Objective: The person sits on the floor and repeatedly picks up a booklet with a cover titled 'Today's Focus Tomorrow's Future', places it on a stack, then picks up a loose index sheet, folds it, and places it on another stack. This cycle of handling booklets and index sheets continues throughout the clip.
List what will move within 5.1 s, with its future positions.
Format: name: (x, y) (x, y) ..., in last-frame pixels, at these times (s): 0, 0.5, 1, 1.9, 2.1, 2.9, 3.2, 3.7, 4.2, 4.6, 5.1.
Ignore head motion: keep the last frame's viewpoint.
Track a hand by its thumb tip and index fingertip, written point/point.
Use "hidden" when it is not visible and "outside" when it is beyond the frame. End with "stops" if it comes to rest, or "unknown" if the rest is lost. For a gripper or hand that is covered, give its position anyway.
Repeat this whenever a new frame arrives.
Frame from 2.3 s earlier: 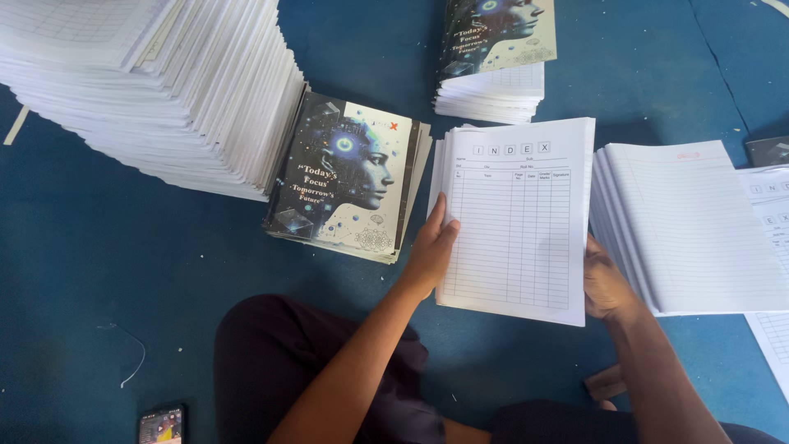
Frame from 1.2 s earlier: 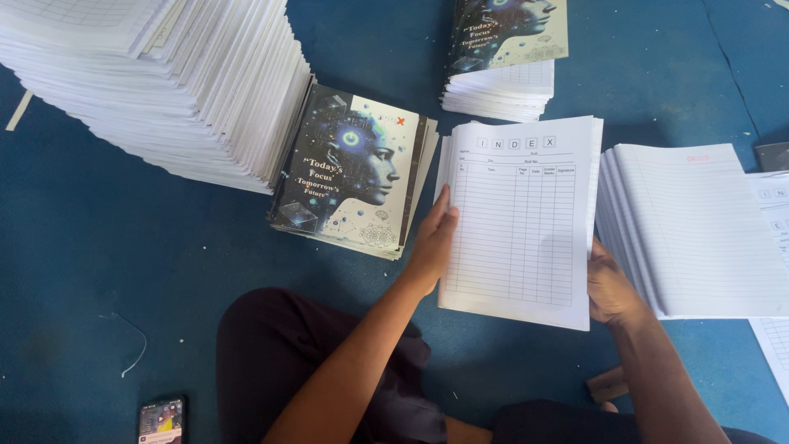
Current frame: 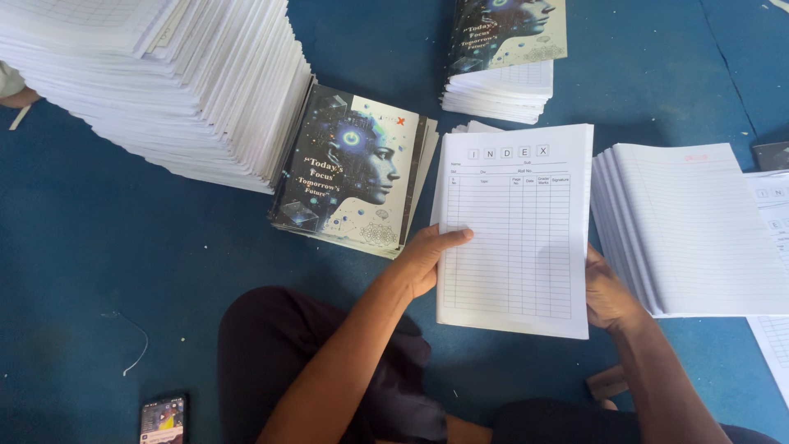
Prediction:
white page bundle with index page: (514, 231) (507, 226) (515, 233) (531, 238) (531, 239) (536, 243) (535, 240) (533, 240) (477, 206) (462, 170) (485, 160)
'Today's Focus' booklet cover: (349, 168) (349, 168) (349, 168) (346, 169) (355, 176) (366, 183) (363, 180) (363, 175) (358, 162) (372, 183) (407, 177)
left hand: (469, 235)/(473, 230) (470, 225)/(478, 220) (469, 229)/(475, 224) (374, 263)/(373, 208) (373, 251)/(381, 220) (390, 255)/(392, 235) (386, 224)/(386, 220) (370, 197)/(357, 219) (387, 206)/(373, 206) (422, 254)/(398, 225) (337, 180)/(330, 142)
right hand: (555, 251)/(558, 231) (588, 228)/(536, 249) (585, 238)/(562, 226) (557, 256)/(563, 234) (558, 259)/(566, 232) (561, 260)/(568, 232) (560, 261)/(567, 232) (557, 261)/(566, 234) (498, 226)/(506, 203) (450, 200)/(454, 179) (474, 194)/(473, 170)

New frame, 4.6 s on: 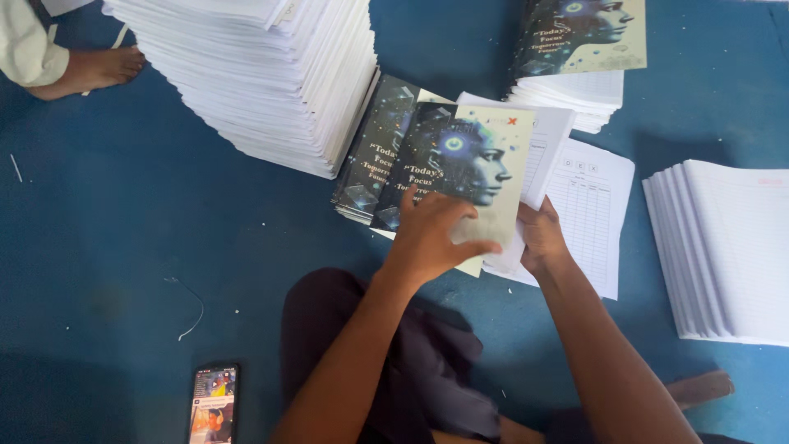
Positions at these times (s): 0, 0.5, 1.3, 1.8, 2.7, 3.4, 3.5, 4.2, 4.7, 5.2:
white page bundle with index page: (524, 173) (553, 164) hidden hidden hidden hidden hidden hidden hidden hidden
'Today's Focus' booklet cover: (456, 175) (481, 173) (562, 237) (563, 238) (560, 233) (540, 200) (541, 200) (594, 85) outside (585, 18)
left hand: (492, 250)/(471, 220) (414, 171)/(407, 134) (493, 213)/(484, 176) (494, 213)/(483, 176) (495, 221)/(500, 209) (479, 199)/(482, 190) (479, 198)/(483, 188) (474, 173)/(478, 166) (478, 177)/(481, 171) (478, 180)/(480, 178)
right hand: (511, 201)/(513, 181) (541, 196)/(538, 174) (603, 259)/(597, 244) (599, 266)/(590, 256) (595, 270)/(584, 258) (636, 248)/(589, 233) (600, 256)/(583, 236) (628, 163)/(621, 139) (643, 45)/(638, 29) (614, 53)/(613, 45)

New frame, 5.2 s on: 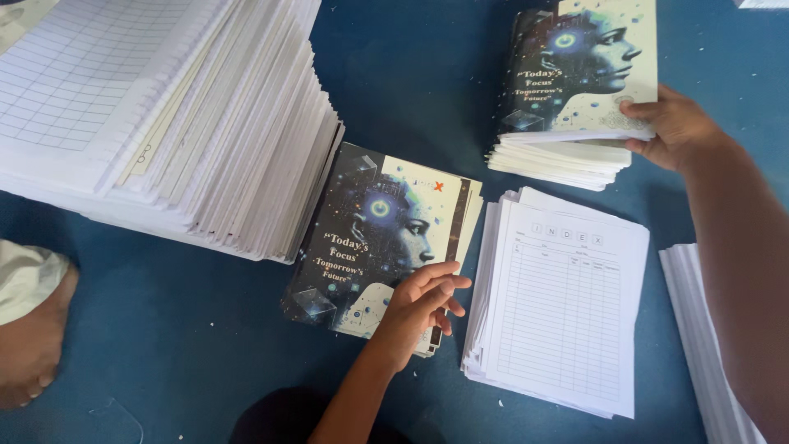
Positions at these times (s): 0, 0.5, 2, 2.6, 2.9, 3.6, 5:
'Today's Focus' booklet cover: (582, 69) (573, 74) (595, 79) stops
folded bundle of ruled pages: hidden hidden outside outside outside (777, 352) outside
left hand: (451, 283)/(458, 266) (451, 283)/(459, 267) (482, 336)/(488, 315) outside/(659, 379) (728, 420)/(716, 378) (682, 388)/(681, 360) (546, 353)/(537, 356)
right hand: (622, 101)/(621, 87) (607, 126)/(627, 127) (745, 372)/(779, 356) (692, 365)/(724, 347) (707, 362)/(732, 349) outside outside

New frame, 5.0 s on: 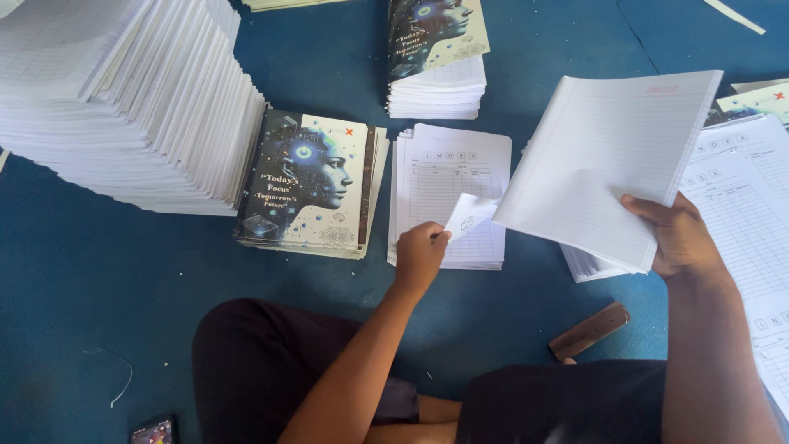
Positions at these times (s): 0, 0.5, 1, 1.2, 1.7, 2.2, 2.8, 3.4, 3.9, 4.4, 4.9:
folded bundle of ruled pages: (609, 168) (606, 165) (524, 193) (529, 189) (510, 169) (490, 149) hidden hidden hidden hidden hidden
folded white index sheet: (456, 200) (441, 197) (459, 203) (463, 219) (471, 219) (474, 221) (472, 204) (473, 205) (472, 207) (472, 213) (475, 218)
left hand: (449, 233)/(444, 238) (410, 209)/(419, 212) (441, 215)/(450, 212) (467, 235)/(476, 233) (407, 207)/(391, 186) (420, 196)/(412, 174) (414, 179)/(403, 152) (415, 176)/(402, 148) (419, 178)/(407, 157) (427, 190)/(432, 192) (433, 189)/(441, 190)
right hand: (625, 203)/(643, 184) (617, 200)/(624, 173) (527, 219)/(541, 198) (516, 223)/(519, 210) (517, 219)/(507, 210) (510, 223)/(499, 212) (510, 230)/(501, 217) (509, 231)/(501, 217) (508, 234)/(501, 219) (505, 237)/(498, 222) (522, 218)/(493, 212)

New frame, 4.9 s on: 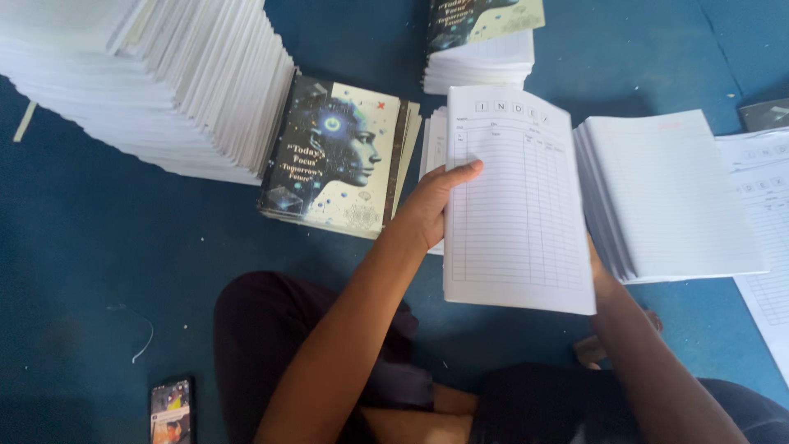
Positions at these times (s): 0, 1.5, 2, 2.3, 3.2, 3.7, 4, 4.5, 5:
folded white index sheet: (515, 201) (513, 205) (518, 210) (521, 209) (465, 183) (448, 141) (461, 130) hidden hidden
'Today's Focus' booklet cover: (332, 153) (335, 152) (328, 151) (326, 147) (314, 144) (327, 160) (359, 160) (380, 172) (390, 179)
left hand: (476, 166)/(482, 168) (349, 224)/(355, 204) (350, 194)/(343, 195) (350, 188)/(343, 192) (345, 178)/(332, 182) (381, 213)/(368, 202) (294, 161)/(266, 135) (330, 172)/(314, 137) (344, 177)/(328, 144)
right hand: (567, 205)/(532, 196) (532, 229)/(543, 204) (535, 232)/(550, 210) (541, 231)/(547, 211) (480, 205)/(495, 188) (423, 175)/(426, 159) (436, 178)/(437, 157) (455, 178)/(448, 169) (454, 197)/(453, 178)

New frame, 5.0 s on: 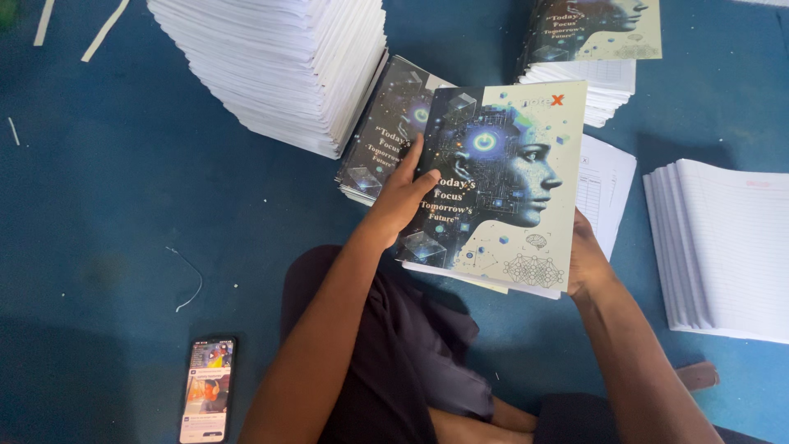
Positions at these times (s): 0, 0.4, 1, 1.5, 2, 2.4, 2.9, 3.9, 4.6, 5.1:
'Today's Focus' booklet cover: (497, 184) (498, 184) (506, 178) (503, 182) (508, 163) (566, 108) outside (597, 17) stops
left hand: (437, 172)/(420, 137) (439, 174)/(423, 136) (454, 180)/(456, 168) (454, 178)/(455, 169) (462, 164)/(462, 155) (470, 130)/(480, 131) (481, 140)/(490, 139) (484, 145)/(492, 147) (507, 187)/(510, 182) (510, 251)/(523, 229)
right hand: (537, 213)/(535, 194) (537, 217)/(533, 201) (552, 211)/(540, 209) (540, 224)/(545, 188) (543, 241)/(538, 228) (600, 186)/(590, 179) (659, 39)/(650, 33) (617, 79)/(630, 86) (644, 84)/(673, 89) (599, 256)/(620, 266)

